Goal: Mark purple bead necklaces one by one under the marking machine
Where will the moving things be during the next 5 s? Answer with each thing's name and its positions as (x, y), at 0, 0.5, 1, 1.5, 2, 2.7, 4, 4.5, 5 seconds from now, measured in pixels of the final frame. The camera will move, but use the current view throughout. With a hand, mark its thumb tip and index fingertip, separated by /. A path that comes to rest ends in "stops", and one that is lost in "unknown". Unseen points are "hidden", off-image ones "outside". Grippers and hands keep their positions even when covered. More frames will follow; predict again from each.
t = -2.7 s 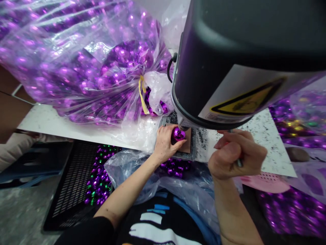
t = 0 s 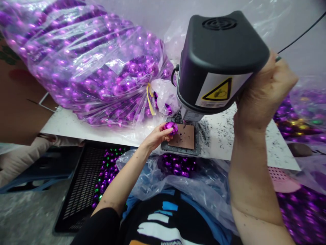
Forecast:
shiny purple bead: (171, 128) (180, 131) (182, 131) (183, 132) (183, 132) (183, 132) hidden hidden hidden
shiny purple bead: hidden hidden hidden hidden hidden hidden hidden (164, 112) (161, 118)
machine lever with red handle: (270, 66) (270, 65) (271, 65) (255, 119) (229, 132) (214, 132) (260, 76) stops
left hand: (174, 128)/(174, 126) (185, 135)/(180, 125) (188, 136)/(182, 125) (188, 137)/(183, 126) (188, 137)/(183, 127) (188, 138)/(183, 126) (169, 114)/(172, 107) (164, 116)/(163, 108) (159, 118)/(160, 114)
right hand: (273, 45)/(243, 78) (276, 47)/(244, 78) (270, 44)/(245, 78) (245, 110)/(237, 114) (224, 130)/(220, 123) (214, 133)/(211, 128) unknown

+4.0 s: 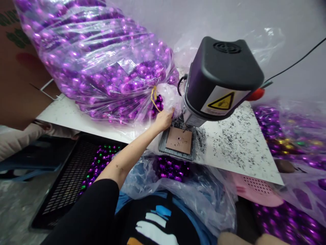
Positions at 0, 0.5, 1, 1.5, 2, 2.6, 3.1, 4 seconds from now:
shiny purple bead: hidden (165, 115) (162, 120) (167, 131) (174, 133) (181, 136) stops
machine lever with red handle: (256, 94) (256, 94) (256, 94) (256, 94) (256, 94) (256, 94) (248, 112) (236, 141)
left hand: (170, 117)/(173, 111) (165, 119)/(165, 111) (161, 120)/(162, 116) (164, 126)/(171, 130) (175, 128)/(175, 132) (186, 142)/(182, 130) stops

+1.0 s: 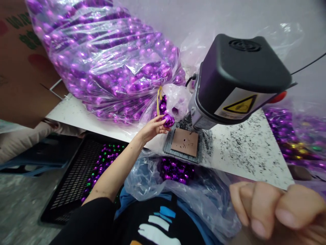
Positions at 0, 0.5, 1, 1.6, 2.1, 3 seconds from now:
shiny purple bead: (168, 121) (173, 132) (180, 135) (187, 137) stops
machine lever with red handle: (277, 97) (277, 97) (277, 97) (277, 97) (267, 115) (251, 145)
left hand: (167, 121)/(168, 117) (170, 128)/(177, 132) (181, 130)/(181, 134) (192, 144)/(188, 132) stops
right hand: outside/(268, 207) (281, 181)/(245, 179) (259, 167)/(237, 169) (257, 162)/(237, 165) unknown

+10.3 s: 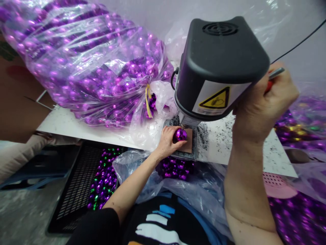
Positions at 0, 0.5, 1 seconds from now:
machine lever with red handle: hidden (251, 129) (229, 140)

